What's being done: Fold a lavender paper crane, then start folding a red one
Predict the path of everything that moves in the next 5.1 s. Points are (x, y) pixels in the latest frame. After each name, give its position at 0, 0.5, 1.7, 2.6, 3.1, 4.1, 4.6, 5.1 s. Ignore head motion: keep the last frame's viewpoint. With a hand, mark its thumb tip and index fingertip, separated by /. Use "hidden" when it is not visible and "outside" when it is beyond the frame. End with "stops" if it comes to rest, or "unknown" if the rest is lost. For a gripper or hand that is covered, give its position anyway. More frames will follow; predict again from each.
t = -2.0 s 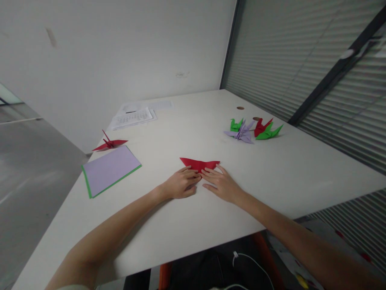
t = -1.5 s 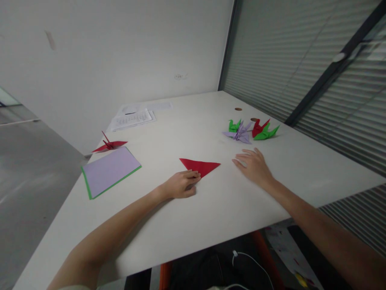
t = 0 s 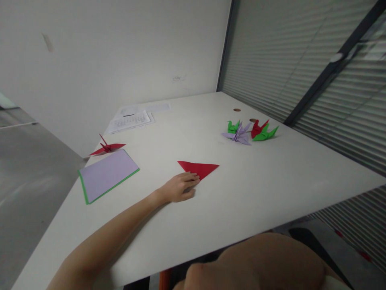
red origami paper: (199, 168) (195, 171) (192, 169) (182, 164) (182, 169) (188, 173) (196, 170) (195, 172)
left hand: (194, 191)/(202, 183) (195, 186)/(196, 179) (186, 179)/(186, 176) (172, 156)/(183, 162) (173, 156)/(181, 161) (179, 160)/(185, 165) (185, 163)/(185, 160) (186, 162)/(187, 158)

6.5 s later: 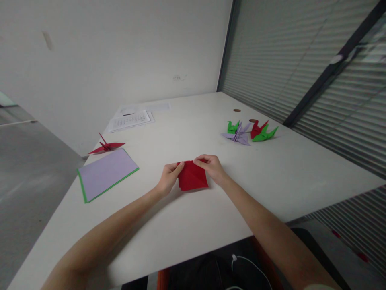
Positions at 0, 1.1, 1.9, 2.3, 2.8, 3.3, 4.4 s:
red origami paper: (192, 176) (194, 180) (195, 171) (192, 178) (196, 176) (196, 175) (186, 164)
left hand: (185, 162)/(189, 169) (186, 163)/(188, 173) (189, 166)/(192, 171) (185, 175)/(189, 169) (203, 207)/(205, 186) (203, 211)/(206, 183) (196, 193)/(194, 175)

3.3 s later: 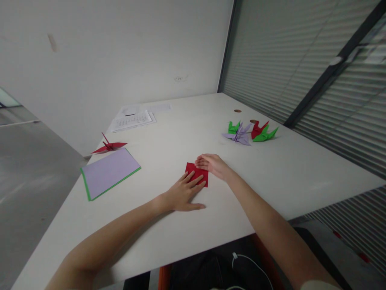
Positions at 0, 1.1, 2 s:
red origami paper: (197, 175) (187, 164) (189, 165)
left hand: (205, 210)/(207, 183) (197, 192)/(195, 175) (189, 178)/(192, 177)
right hand: (200, 156)/(200, 159) (197, 164)/(195, 165) (204, 156)/(203, 157)

